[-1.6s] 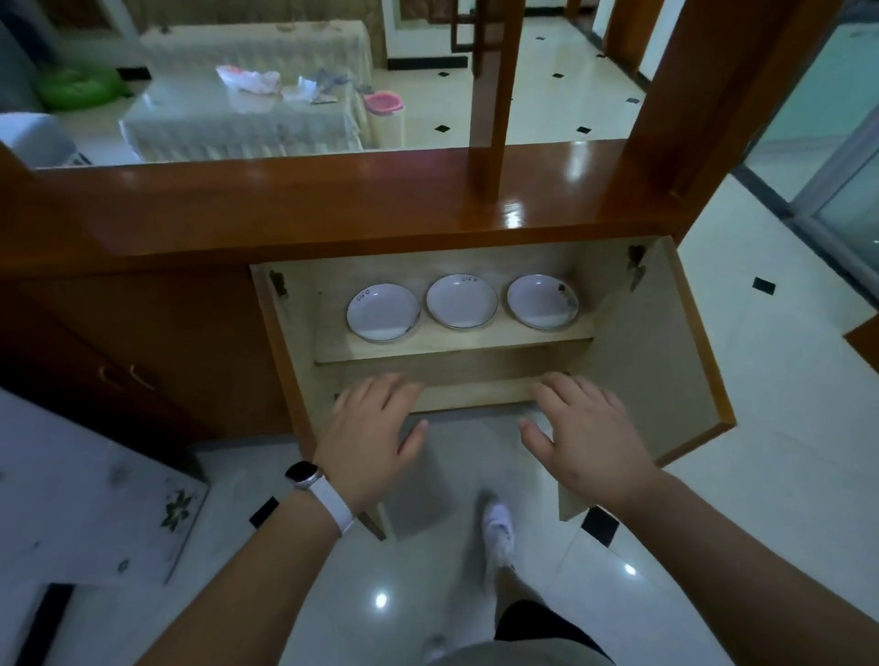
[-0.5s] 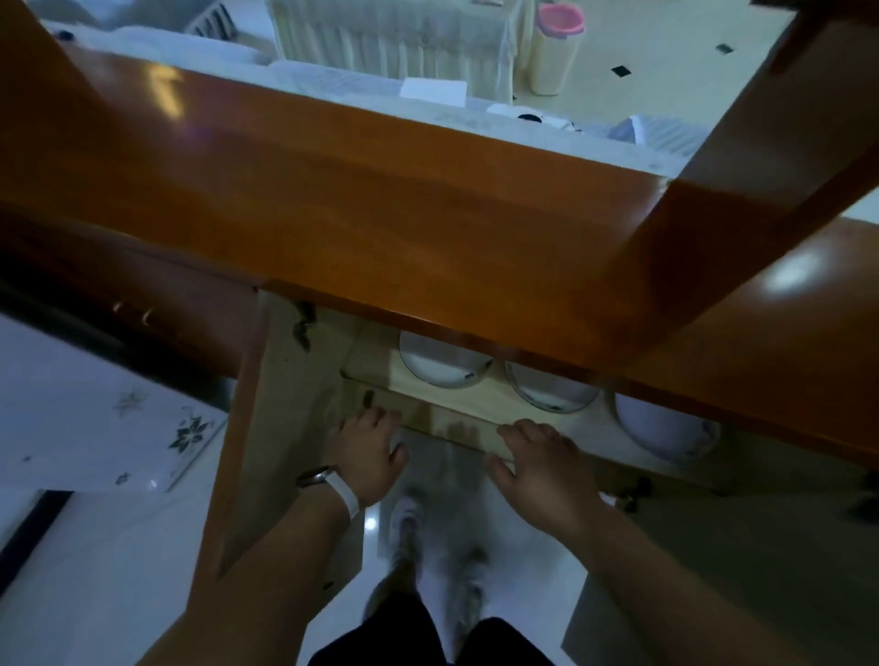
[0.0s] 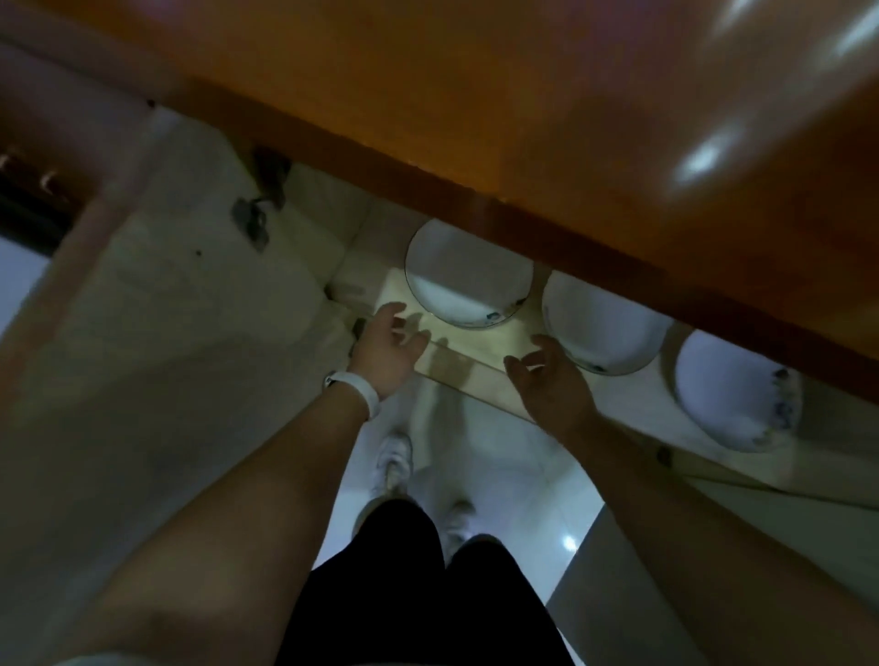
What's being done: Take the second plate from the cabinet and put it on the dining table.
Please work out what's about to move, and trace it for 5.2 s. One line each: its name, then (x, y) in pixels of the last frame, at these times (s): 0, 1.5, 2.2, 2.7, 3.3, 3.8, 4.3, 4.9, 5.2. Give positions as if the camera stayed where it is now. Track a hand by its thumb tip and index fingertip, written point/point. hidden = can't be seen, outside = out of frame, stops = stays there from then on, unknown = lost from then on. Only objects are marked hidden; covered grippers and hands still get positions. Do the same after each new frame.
white "Life" plate with cartoon cats: (468, 273) (470, 309) (521, 477) (693, 577) hidden hidden hidden hidden hidden
left hand: (427, 331)/(409, 311) (423, 347)/(401, 303) (423, 551)/(388, 433) (444, 650)/(457, 510) unknown
right hand: (503, 358)/(527, 342) (502, 366)/(521, 333) (568, 563)/(608, 463) outside/(815, 563) unknown

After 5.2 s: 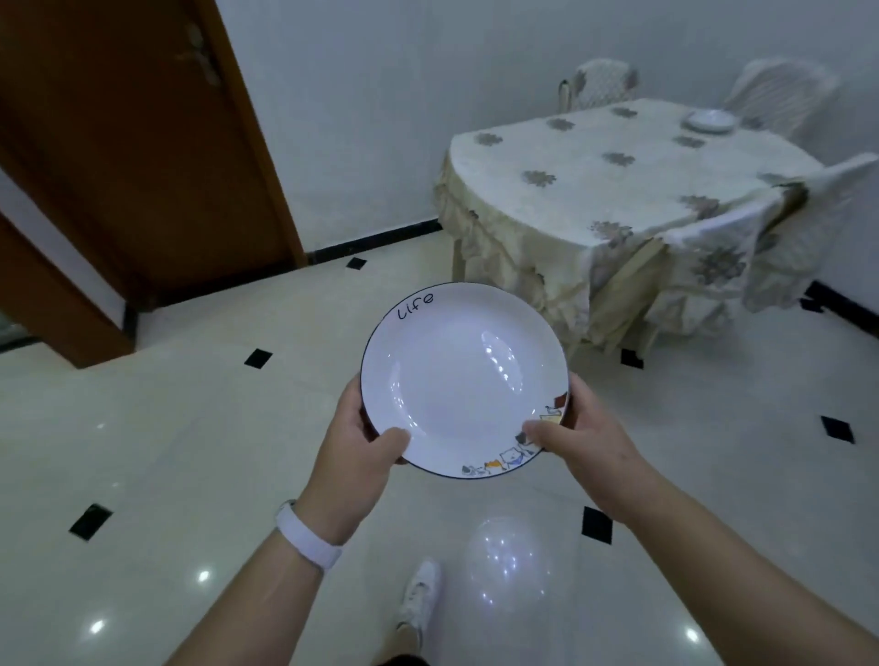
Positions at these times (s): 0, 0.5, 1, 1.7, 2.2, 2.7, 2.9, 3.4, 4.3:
white "Life" plate with cartoon cats: (464, 380) (502, 253) (634, 265) outside outside outside outside outside outside
left hand: (403, 437)/(403, 371) (441, 274)/(455, 226) (568, 271)/(596, 232) (848, 264)/(870, 231) outside outside outside outside outside
right hand: (526, 431)/(520, 383) (536, 301)/(546, 268) (657, 313)/(675, 289) outside outside outside outside outside outside

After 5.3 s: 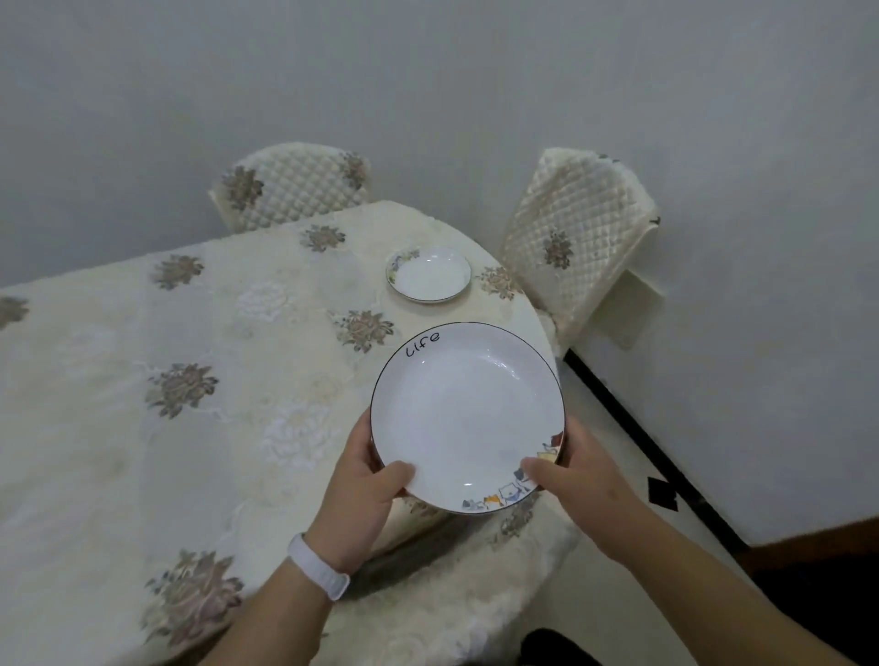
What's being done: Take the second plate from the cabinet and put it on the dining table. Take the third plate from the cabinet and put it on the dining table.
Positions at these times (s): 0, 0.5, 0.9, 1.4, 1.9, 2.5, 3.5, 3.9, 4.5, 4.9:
white "Life" plate with cartoon cats: (467, 417) (401, 405) (393, 413) (389, 418) (390, 416) (386, 418) (386, 418) hidden hidden hidden
left hand: (411, 473)/(401, 403) (367, 462)/(342, 416) (365, 466)/(345, 426) (367, 464)/(347, 428) (364, 459)/(342, 430) (382, 478)/(349, 463) outside unknown
right hand: (526, 467)/(521, 431) (453, 423)/(445, 392) (437, 427)/(434, 400) (431, 429)/(429, 407) (432, 426)/(430, 405) (425, 395)/(403, 378) outside unknown

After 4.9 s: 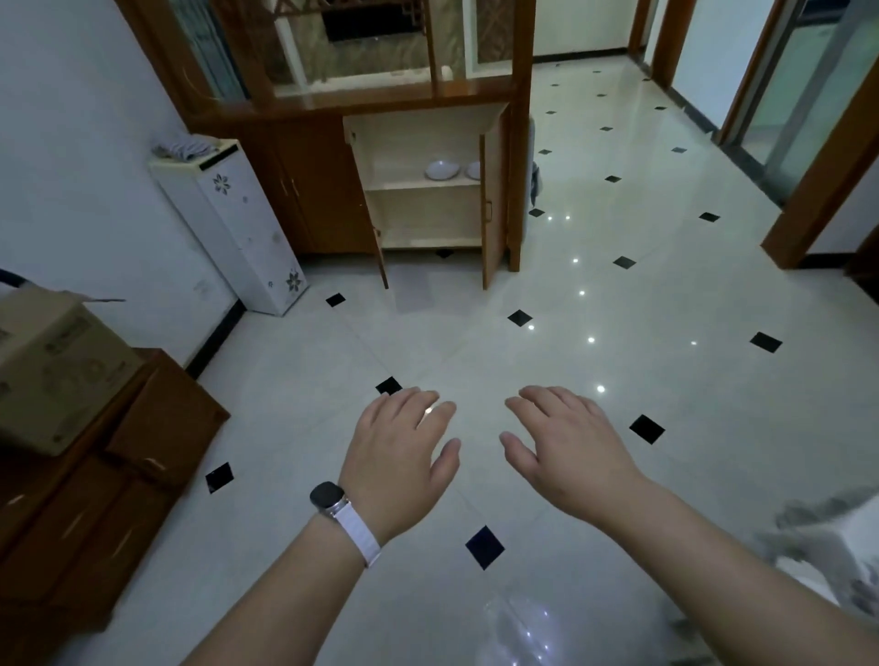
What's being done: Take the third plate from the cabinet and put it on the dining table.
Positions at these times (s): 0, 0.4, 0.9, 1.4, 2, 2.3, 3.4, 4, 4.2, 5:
left hand: (449, 441)/(443, 413) (411, 345)/(409, 328) (345, 248)/(348, 241) (333, 221)/(334, 217) (363, 161)/(362, 161) (366, 157)/(366, 158) (376, 130)/(379, 128) (407, 122)/(409, 119) (408, 125)/(410, 123) (420, 170)/(421, 170)
right hand: (509, 439)/(517, 411) (457, 346)/(465, 330) (386, 251)/(400, 240) (369, 219)/(379, 212) (389, 153)/(395, 152) (390, 148)/(398, 150) (397, 126)/(407, 132) (430, 113)/(436, 117) (431, 119)/(436, 123) (448, 163)/(453, 168)

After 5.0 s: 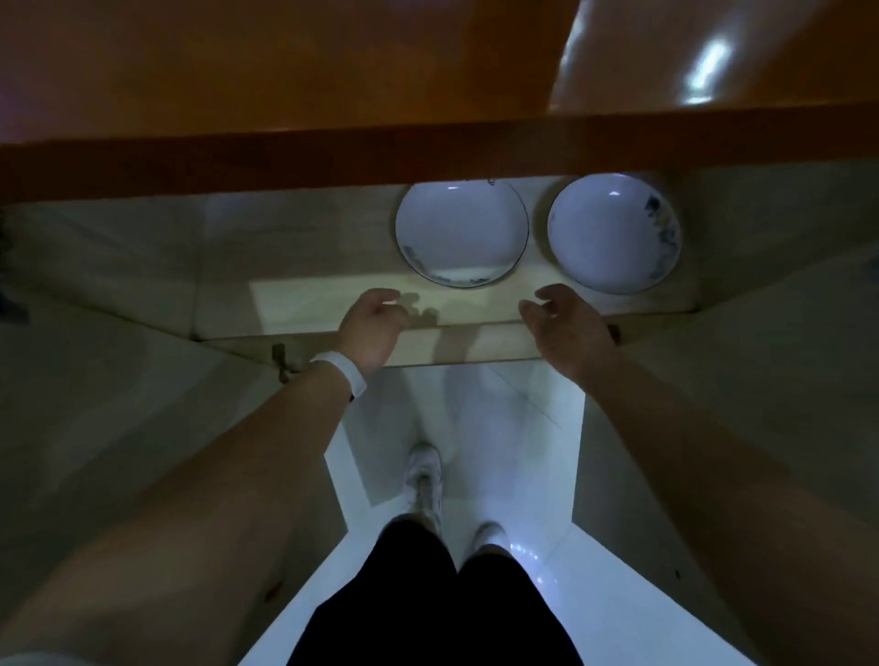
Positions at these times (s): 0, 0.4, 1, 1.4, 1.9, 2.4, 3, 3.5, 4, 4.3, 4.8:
white "Life" plate with cartoon cats: (461, 231) (461, 228) (464, 229) (479, 255) (556, 325) (827, 373) hidden hidden hidden hidden hidden
left hand: (400, 314)/(401, 301) (413, 252)/(418, 259) (422, 259)/(434, 246) (424, 288)/(417, 267) (483, 377)/(474, 328) (700, 478)/(697, 356) unknown
right hand: (521, 300)/(532, 296) (505, 261)/(504, 266) (499, 265)/(506, 250) (527, 305)/(533, 262) (655, 410)/(655, 344) outside unknown

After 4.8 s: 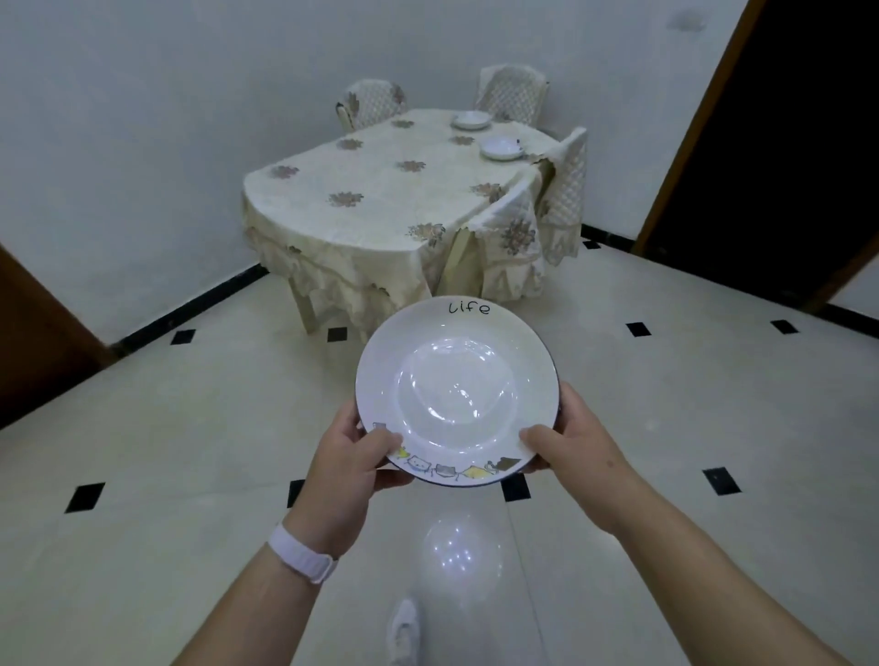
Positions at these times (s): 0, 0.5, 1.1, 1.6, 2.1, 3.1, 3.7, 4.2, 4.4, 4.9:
white "Life" plate with cartoon cats: (457, 390) (436, 281) (513, 236) (589, 191) (574, 175) (467, 135) (447, 157) (436, 179) (434, 187) (431, 192)
left hand: (396, 444)/(402, 403) (381, 308)/(394, 275) (470, 256)/(480, 235) (549, 212)/(562, 185) (544, 189)/(550, 172) (452, 153)/(447, 141) (447, 168)/(433, 162) (437, 193)/(425, 185) (434, 198)/(421, 193) (431, 201)/(418, 200)
right hand: (527, 437)/(516, 389) (476, 325)/(486, 290) (545, 269)/(553, 243) (619, 218)/(623, 196) (599, 197)/(605, 176) (493, 144)/(488, 122) (470, 163)/(459, 153) (459, 179)/(447, 176) (456, 186)/(445, 182) (453, 190)/(442, 187)

